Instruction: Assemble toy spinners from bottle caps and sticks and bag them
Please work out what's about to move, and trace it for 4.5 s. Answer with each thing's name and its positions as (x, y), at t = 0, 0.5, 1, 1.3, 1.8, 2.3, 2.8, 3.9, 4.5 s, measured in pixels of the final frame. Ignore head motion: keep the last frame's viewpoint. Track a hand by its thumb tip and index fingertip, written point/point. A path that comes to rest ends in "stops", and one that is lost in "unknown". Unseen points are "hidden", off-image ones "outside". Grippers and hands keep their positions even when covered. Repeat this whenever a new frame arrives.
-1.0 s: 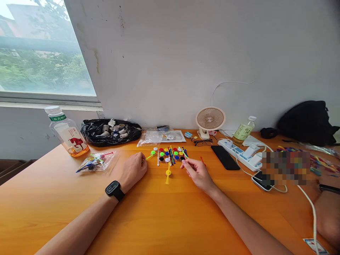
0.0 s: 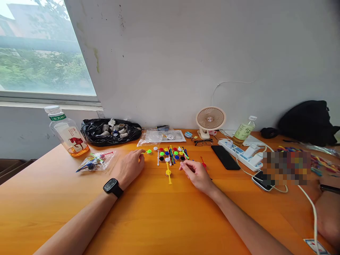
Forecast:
yellow toy spinner: (168, 172) (168, 172) (168, 172) (168, 172) (168, 172) (180, 169) hidden hidden hidden
green arrow stick: (145, 152) (142, 156) (146, 161) (148, 164) (152, 166) (165, 172) (165, 172) (172, 174) (171, 175)
green spinner cap: (149, 152) (146, 157) (150, 164) (152, 166) (156, 169) (170, 175) (169, 175) stops
left hand: (142, 155)/(145, 153) (137, 154)/(139, 156) (140, 157)/(143, 161) (143, 160)/(146, 163) (145, 163)/(149, 166) (158, 173)/(163, 173) (157, 171)/(162, 173) (166, 178)/(169, 181) (165, 185)/(168, 181)
right hand: (181, 163)/(181, 172) (180, 164)/(180, 172) (180, 164)/(181, 173) (180, 165)/(181, 173) (179, 165)/(180, 173) (179, 174)/(177, 175) (176, 177)/(173, 173) (175, 171)/(176, 172) (176, 172)/(175, 173)

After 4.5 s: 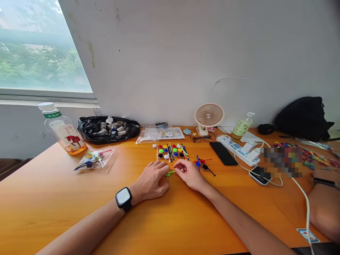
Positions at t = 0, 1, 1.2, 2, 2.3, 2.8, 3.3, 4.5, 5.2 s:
green arrow stick: (170, 172) (167, 172) (167, 172) (167, 172) (167, 172) (167, 172) (167, 172) (167, 172) (179, 175)
green spinner cap: (168, 174) (167, 173) (167, 173) (167, 173) (167, 173) (167, 173) (167, 173) (167, 173) (183, 176)
white arrow stick: (158, 154) (157, 154) (150, 153) (151, 154) (149, 147) (149, 148) (149, 148) (146, 159) (155, 165)
white spinner cap: (155, 145) (155, 145) (155, 145) (155, 145) (155, 145) (155, 146) (154, 146) (150, 163) (160, 169)
left hand: (164, 182)/(167, 178) (152, 163)/(159, 161) (152, 161)/(154, 161) (147, 156)/(148, 158) (145, 152)/(148, 151) (144, 152)/(146, 153) (145, 152)/(148, 153) (139, 155)/(143, 159) (147, 161)/(152, 164)
right hand: (175, 169)/(174, 170) (181, 158)/(183, 168) (180, 159)/(183, 169) (180, 160)/(181, 170) (180, 161)/(180, 171) (178, 163)/(180, 173) (176, 166)/(179, 176) (172, 184)/(170, 171) (174, 176)/(181, 181)

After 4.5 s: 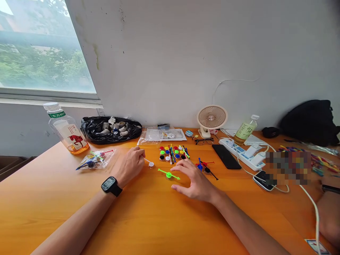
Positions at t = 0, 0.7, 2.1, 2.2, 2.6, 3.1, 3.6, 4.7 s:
green arrow stick: (169, 174) (181, 177) hidden hidden hidden hidden hidden (196, 176)
green spinner cap: (169, 175) (185, 179) hidden hidden hidden hidden hidden (195, 174)
white arrow stick: (147, 161) (156, 167) (171, 173) stops
white spinner cap: (151, 164) (161, 171) (171, 175) stops
left hand: (140, 156)/(144, 160) (148, 163)/(153, 165) (165, 174)/(172, 176) (166, 175)/(173, 177) (166, 174)/(173, 174) (165, 175)/(175, 175) (165, 180)/(171, 179) (157, 165)/(164, 160)
right hand: (174, 187)/(171, 173) (176, 178)/(183, 184) (179, 174)/(175, 177) (179, 174)/(174, 177) (179, 173)/(174, 176) (179, 175)/(176, 179) (180, 175)/(176, 179) (196, 152)/(197, 161)

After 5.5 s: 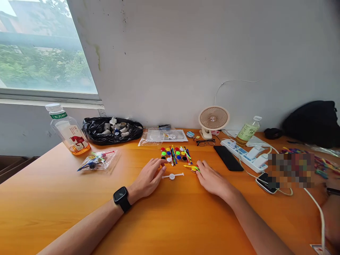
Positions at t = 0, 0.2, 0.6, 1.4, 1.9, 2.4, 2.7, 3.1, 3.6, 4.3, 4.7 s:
yellow toy spinner: (191, 168) (188, 170) (174, 169) (168, 178) (169, 178) (171, 178) (170, 177) hidden hidden hidden (163, 184)
green arrow stick: (194, 168) (193, 174) (183, 188) (183, 185) (181, 184) (182, 187) (185, 189) (177, 186) (179, 187) (176, 186) (177, 189)
green spinner cap: (194, 169) (194, 175) (186, 188) (186, 186) (184, 185) (185, 188) (186, 189) (178, 188) stops
white arrow stick: (172, 176) (172, 176) (167, 178) (164, 181) (165, 180) (164, 180) (162, 179) (162, 180) (162, 183) stops
white spinner cap: (172, 176) (172, 176) (166, 178) (161, 182) (161, 181) (161, 181) (160, 180) hidden hidden hidden (163, 183)
blue toy spinner: (198, 174) (197, 175) (181, 184) (181, 181) (180, 180) (179, 184) (179, 185) (174, 183) stops
black toy spinner: hidden hidden hidden (188, 182) (188, 182) (188, 182) (188, 182) (181, 182) stops
left hand: (166, 168)/(169, 165) (167, 170)/(171, 166) (169, 181)/(178, 168) (172, 184)/(177, 172) (171, 183)/(179, 174) (168, 183)/(176, 176) (166, 180)/(176, 176) (167, 182)/(179, 175) (170, 188)/(178, 176) (169, 177)/(172, 170) (154, 160)/(153, 153)
right hand: (199, 171)/(197, 170) (191, 175)/(190, 174) (178, 189)/(171, 183) (176, 188)/(172, 174) (171, 186)/(171, 173) (173, 191)/(169, 173) (181, 198)/(176, 166) (172, 196)/(169, 171) (179, 197)/(173, 172) (177, 197)/(174, 173) (176, 193)/(174, 174)

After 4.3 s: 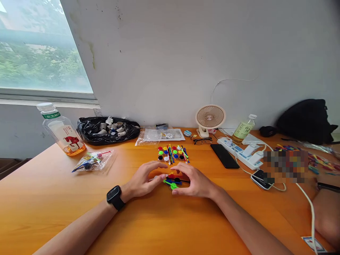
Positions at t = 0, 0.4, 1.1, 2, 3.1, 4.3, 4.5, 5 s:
small clear plastic bag: (148, 137) (148, 138) (148, 144) (170, 163) (173, 154) (160, 141) (159, 142) (155, 134)
left hand: (165, 176)/(169, 168) (150, 160)/(150, 152) (146, 155)/(142, 144) (160, 167)/(156, 170) (156, 155)/(158, 161) (154, 137)/(158, 127) (154, 135)/(159, 127) (153, 143)/(166, 129)
right hand: (173, 195)/(170, 172) (172, 191)/(171, 173) (172, 189)/(172, 176) (188, 160)/(185, 164) (186, 159)/(185, 153) (159, 149)/(152, 144) (160, 149)/(151, 145) (158, 135)/(158, 137)

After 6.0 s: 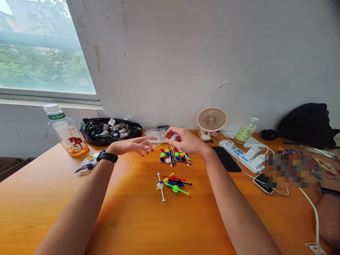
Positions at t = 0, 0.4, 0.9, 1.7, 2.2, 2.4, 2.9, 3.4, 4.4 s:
yellow toy spinner: (160, 186) (160, 186) (160, 186) (160, 186) (166, 182) (164, 182) (165, 129) (162, 139) (150, 131)
white arrow stick: (161, 186) (160, 186) (153, 158) (156, 138) (145, 147) (144, 148) (143, 144) (146, 146) (135, 132)
white spinner cap: (160, 186) (160, 185) (153, 157) (156, 138) (145, 147) (144, 148) (143, 144) (146, 146) (135, 132)
small clear plastic bag: (151, 141) (141, 141) (143, 141) (151, 141) (146, 143) (145, 142) (143, 141) (150, 143) (140, 133)
left hand: (150, 148)/(158, 139) (143, 143)/(149, 138) (140, 139)/(149, 138) (150, 142)/(159, 139) (147, 142)/(154, 140) (146, 141)/(153, 140) (144, 138)/(152, 138) (151, 142)/(157, 139) (138, 126)/(152, 126)
right hand: (166, 141)/(166, 139) (159, 178)/(156, 180) (156, 150)/(155, 146) (166, 130)/(165, 133) (170, 174)/(166, 172) (168, 176)/(169, 174) (175, 129)/(176, 130) (170, 134)/(172, 136) (170, 158)/(171, 158)

